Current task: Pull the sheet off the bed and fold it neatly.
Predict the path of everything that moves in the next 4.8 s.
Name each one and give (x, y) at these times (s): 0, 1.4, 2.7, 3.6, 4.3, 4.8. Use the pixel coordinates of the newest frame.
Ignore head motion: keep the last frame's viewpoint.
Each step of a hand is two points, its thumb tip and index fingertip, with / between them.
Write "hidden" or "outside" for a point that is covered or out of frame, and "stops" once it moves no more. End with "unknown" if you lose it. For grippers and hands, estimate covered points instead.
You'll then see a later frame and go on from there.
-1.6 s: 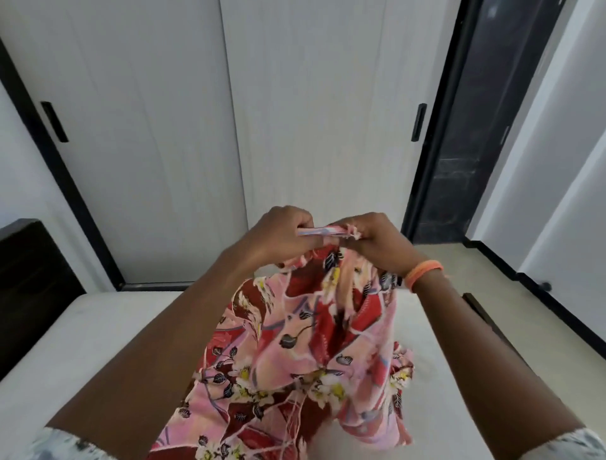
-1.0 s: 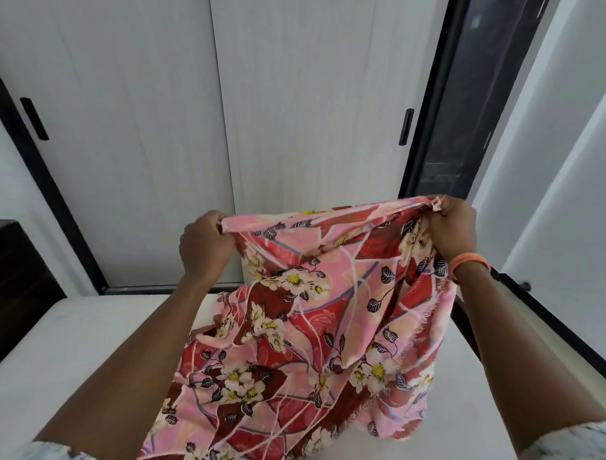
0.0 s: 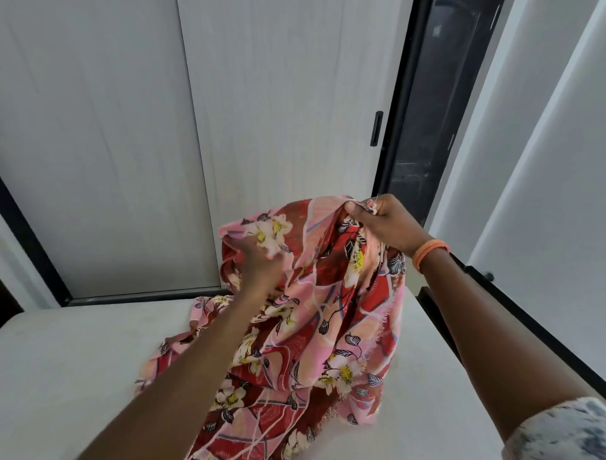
pink and red floral sheet: (303, 332) (285, 375) (286, 367) (272, 358) (270, 364) (277, 354)
left hand: (281, 255)/(264, 240) (307, 286)/(306, 306) (290, 315)/(290, 314) (183, 257)/(186, 259) (269, 244)/(257, 254) (275, 256)/(276, 246)
right hand: (345, 207)/(361, 230) (345, 230)/(344, 229) (371, 215)/(364, 212) (392, 212)/(390, 233) (290, 241)/(295, 242) (326, 215)/(326, 224)

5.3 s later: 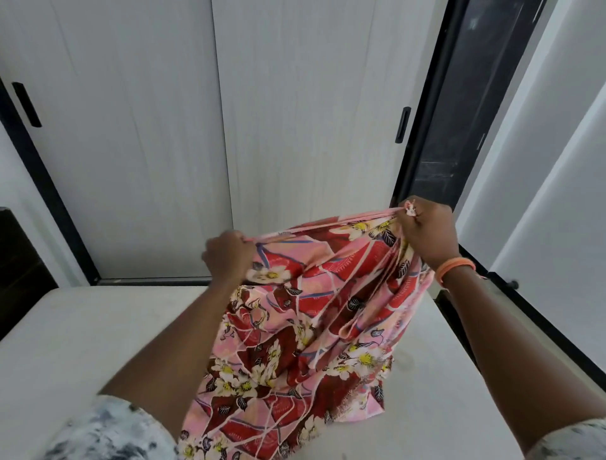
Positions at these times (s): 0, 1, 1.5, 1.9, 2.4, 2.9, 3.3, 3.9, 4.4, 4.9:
pink and red floral sheet: (298, 337) (288, 347) (292, 349) (295, 349) (288, 361) (292, 357) (297, 349) (299, 340) (281, 313) (269, 342)
left hand: (246, 240)/(249, 248) (303, 244)/(304, 235) (314, 245)/(308, 253) (314, 252)/(307, 266) (270, 269)/(269, 270) (288, 245)/(281, 251) (300, 254)/(289, 257) (284, 248)/(286, 252) (208, 226)/(190, 221) (263, 371)/(270, 373)
right hand: (402, 210)/(401, 219) (361, 222)/(355, 227) (353, 223)/(337, 224) (350, 223)/(334, 223) (351, 246)/(336, 239) (336, 237)/(321, 228) (346, 233)/(329, 227) (345, 227)/(330, 227) (367, 170)/(367, 182) (344, 314)/(337, 320)

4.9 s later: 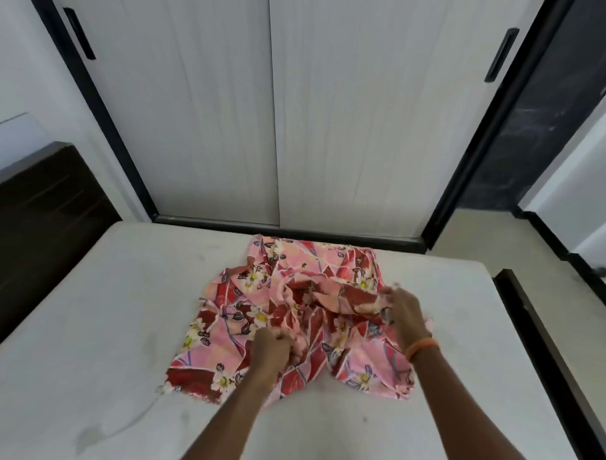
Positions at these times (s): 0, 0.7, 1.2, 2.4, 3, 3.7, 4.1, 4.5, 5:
pink and red floral sheet: (298, 313) (287, 324) (284, 321) (282, 323) (287, 323) (310, 307) (318, 287) (336, 304) (355, 294)
left hand: (289, 342)/(296, 345) (316, 360)/(325, 361) (329, 341)/(332, 336) (342, 338)/(341, 340) (348, 342)/(342, 339) (299, 316)/(298, 301) (321, 322)/(315, 307) (313, 267)/(308, 268) (285, 239)/(271, 242)
right hand: (385, 296)/(376, 300) (353, 348)/(342, 335) (345, 352)/(341, 330) (345, 347)/(335, 347) (381, 357)/(365, 355) (389, 347)/(373, 335) (413, 354)/(400, 346) (481, 326)/(469, 328) (569, 206)/(562, 205)

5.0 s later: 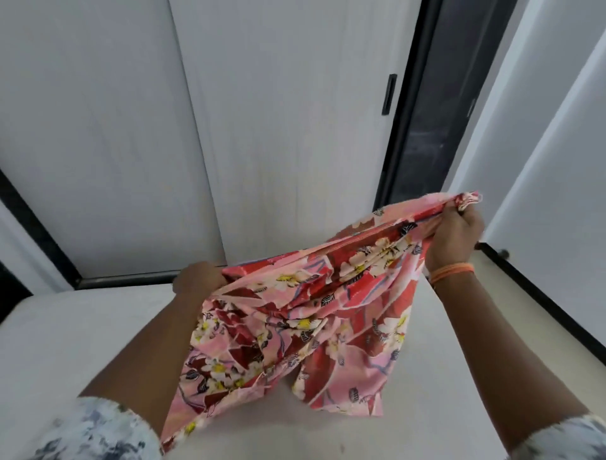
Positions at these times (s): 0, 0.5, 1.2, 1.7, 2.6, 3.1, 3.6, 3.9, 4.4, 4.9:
pink and red floral sheet: (303, 318) (288, 340) (272, 309) (282, 219) outside outside hidden hidden outside outside
left hand: (229, 279)/(214, 284) (209, 338)/(198, 329) (137, 236)/(124, 232) (113, 88)/(126, 70) unknown
right hand: (449, 209)/(444, 208) (410, 223)/(401, 220) (445, 207)/(438, 205) (465, 106)/(449, 106) outside outside unknown

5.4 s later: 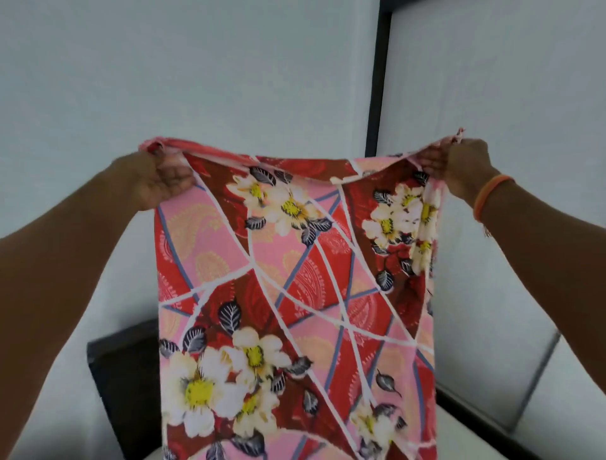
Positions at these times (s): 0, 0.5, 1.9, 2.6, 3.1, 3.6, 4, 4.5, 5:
pink and red floral sheet: (298, 318) (292, 442) outside outside outside outside outside outside outside
left hand: (164, 158)/(179, 164) (179, 312)/(194, 319) outside outside outside outside outside outside outside
right hand: (450, 152)/(427, 158) (405, 293)/(389, 291) outside outside outside outside outside outside outside

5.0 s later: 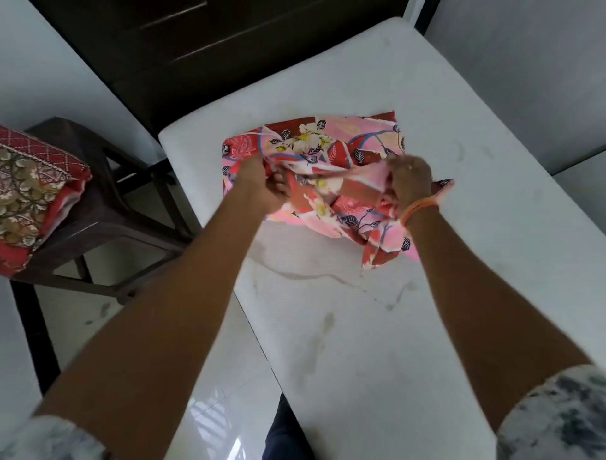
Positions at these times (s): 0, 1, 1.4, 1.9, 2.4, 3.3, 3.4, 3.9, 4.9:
pink and red floral sheet: (322, 180) (321, 172) (327, 164) (331, 162) (323, 177) (323, 181) (321, 184) (321, 191) (322, 198)
left hand: (274, 164)/(280, 161) (324, 211)/(329, 206) (341, 180)/(335, 190) (333, 177)/(330, 185) (330, 209)/(328, 210) (348, 218)/(343, 210) (347, 223)/(347, 215) (348, 240)/(349, 228) (295, 232)/(300, 228)
right hand: (385, 162)/(391, 156) (375, 211)/(371, 207) (350, 200)/(321, 212) (368, 198)/(368, 197) (388, 209)/(408, 199) (435, 238)/(444, 238) (423, 252)/(434, 243) (390, 262)/(394, 247) (396, 234)/(403, 221)

